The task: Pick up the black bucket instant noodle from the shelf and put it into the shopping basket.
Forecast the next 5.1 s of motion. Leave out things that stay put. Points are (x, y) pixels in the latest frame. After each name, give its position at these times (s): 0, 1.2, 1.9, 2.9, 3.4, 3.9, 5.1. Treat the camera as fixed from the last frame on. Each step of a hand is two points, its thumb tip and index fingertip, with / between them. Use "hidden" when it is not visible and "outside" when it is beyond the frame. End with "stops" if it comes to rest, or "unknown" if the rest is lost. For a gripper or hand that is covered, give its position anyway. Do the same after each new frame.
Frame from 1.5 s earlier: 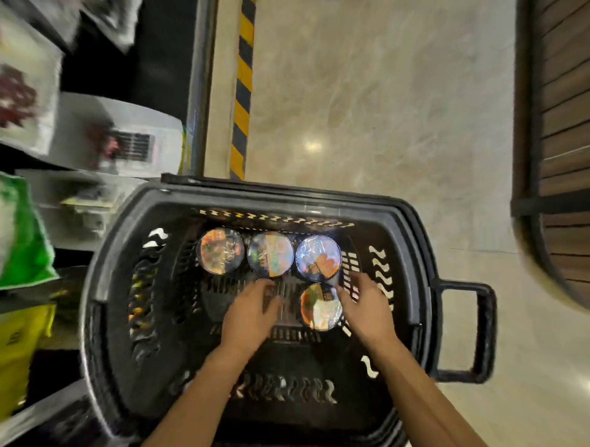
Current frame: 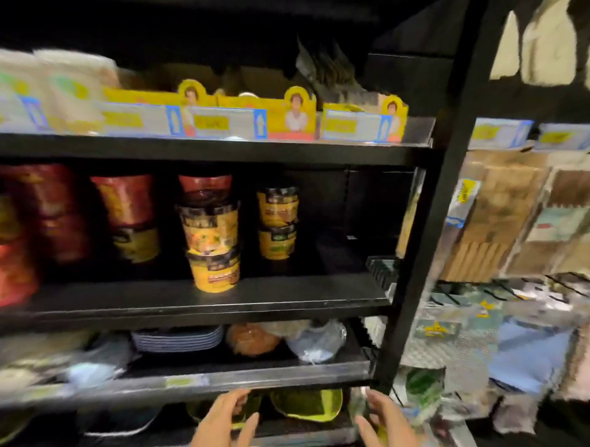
black and yellow noodle bucket: (209, 227) (210, 217) (370, 316) outside outside outside outside
black and yellow noodle bucket: (215, 270) (212, 268) (252, 299) outside outside outside outside
left hand: (264, 415)/(252, 389) (227, 270)/(213, 267) (271, 327)/(244, 283) outside/(438, 445) outside outside outside
right hand: (346, 421)/(354, 396) (200, 238)/(225, 226) (341, 336)/(396, 305) outside outside outside outside

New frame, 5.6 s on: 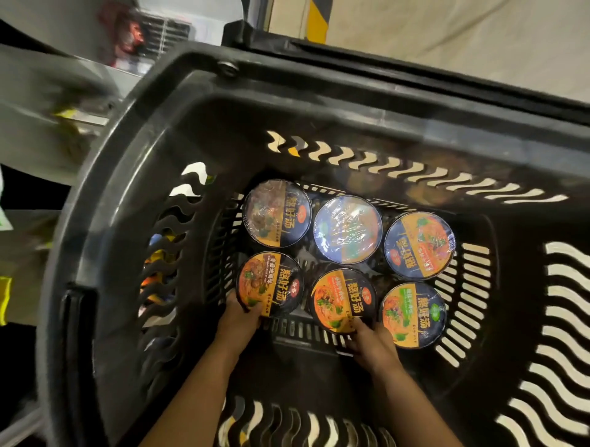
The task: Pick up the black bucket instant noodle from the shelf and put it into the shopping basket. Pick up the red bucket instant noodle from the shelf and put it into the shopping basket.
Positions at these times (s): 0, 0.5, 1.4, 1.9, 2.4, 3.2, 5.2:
black and yellow noodle bucket: (342, 300) (357, 325) hidden hidden hidden hidden hidden
black and yellow noodle bucket: (270, 284) (274, 302) hidden hidden hidden hidden hidden
left hand: (261, 303)/(247, 286) (271, 314)/(256, 280) unknown
right hand: (346, 317)/(351, 315) (410, 344)/(430, 317) unknown

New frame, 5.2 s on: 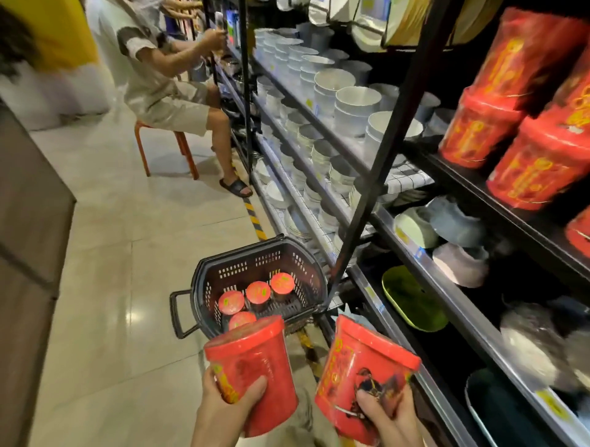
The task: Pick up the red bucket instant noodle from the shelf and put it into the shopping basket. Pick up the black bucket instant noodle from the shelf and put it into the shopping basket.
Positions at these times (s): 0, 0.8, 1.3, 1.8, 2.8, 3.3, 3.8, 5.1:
red noodle bucket: (254, 373) (251, 253) (258, 288) (261, 299) (267, 312) (268, 318) (265, 306) hidden
red noodle bucket: (365, 380) (291, 243) (291, 285) (287, 303) stops
left hand: (264, 386)/(227, 354) (261, 249)/(229, 247) (269, 282)/(246, 288) (275, 299)/(253, 300) (263, 317)/(261, 318) (263, 325)/(260, 325) (261, 313)/(257, 313) (318, 202)/(324, 192)
right hand: (345, 386)/(380, 360) (278, 242)/(297, 245) (281, 288)/(299, 281) (286, 311)/(299, 300) (301, 302)/(302, 305) (303, 308)/(302, 311) (290, 298)/(297, 297) (343, 229)/(361, 222)

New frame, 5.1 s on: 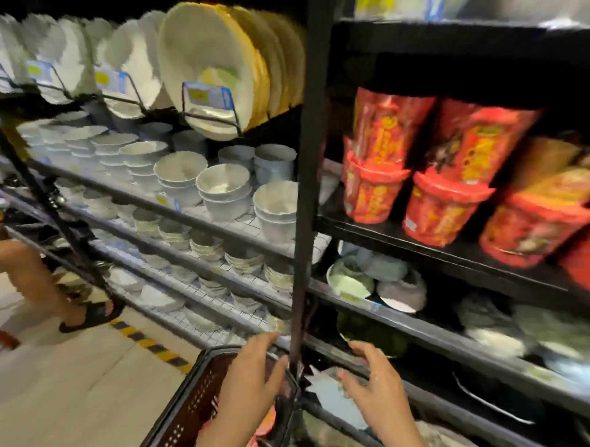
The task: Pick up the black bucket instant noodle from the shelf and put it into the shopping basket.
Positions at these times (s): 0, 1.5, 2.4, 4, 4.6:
black and yellow noodle bucket: (558, 180) (572, 164) outside outside outside
left hand: (286, 350)/(281, 327) outside/(517, 183) unknown
right hand: (334, 363)/(343, 338) outside unknown

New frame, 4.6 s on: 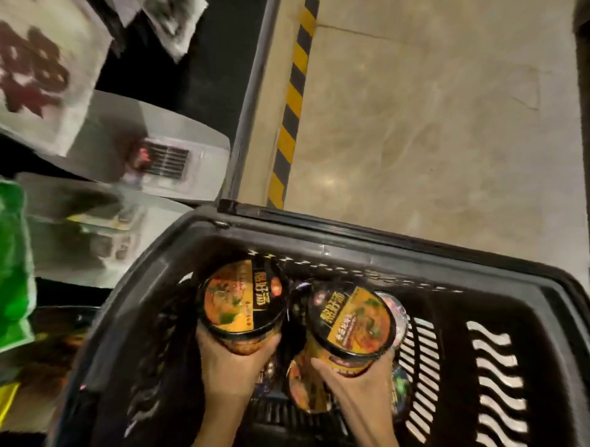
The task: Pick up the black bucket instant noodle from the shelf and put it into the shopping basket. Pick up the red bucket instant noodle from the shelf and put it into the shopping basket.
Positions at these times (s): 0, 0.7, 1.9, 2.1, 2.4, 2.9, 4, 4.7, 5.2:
black and yellow noodle bucket: (243, 304) (243, 317) (251, 299) (251, 299) (251, 299) (251, 299) hidden hidden hidden
black and yellow noodle bucket: (349, 329) (331, 339) (326, 314) (326, 314) (326, 314) (326, 314) hidden hidden hidden
left hand: (280, 340)/(210, 310) (269, 348)/(232, 325) (239, 347)/(219, 320) (241, 429)/(214, 347) unknown
right hand: (300, 365)/(361, 318) (301, 375)/(348, 329) (353, 366)/(379, 330) outside/(461, 375) unknown

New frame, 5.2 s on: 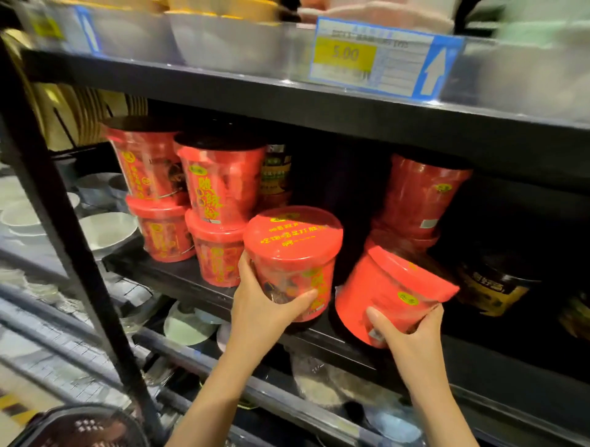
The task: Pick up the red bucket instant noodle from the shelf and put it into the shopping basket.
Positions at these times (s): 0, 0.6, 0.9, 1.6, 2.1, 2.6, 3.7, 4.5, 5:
red noodle bucket: (293, 262) outside outside outside outside outside outside outside outside
red noodle bucket: (395, 290) outside outside outside outside outside outside outside outside
left hand: (322, 296)/(257, 235) outside outside outside outside outside outside outside outside
right hand: (361, 308)/(405, 284) outside outside outside/(21, 432) outside outside outside outside outside

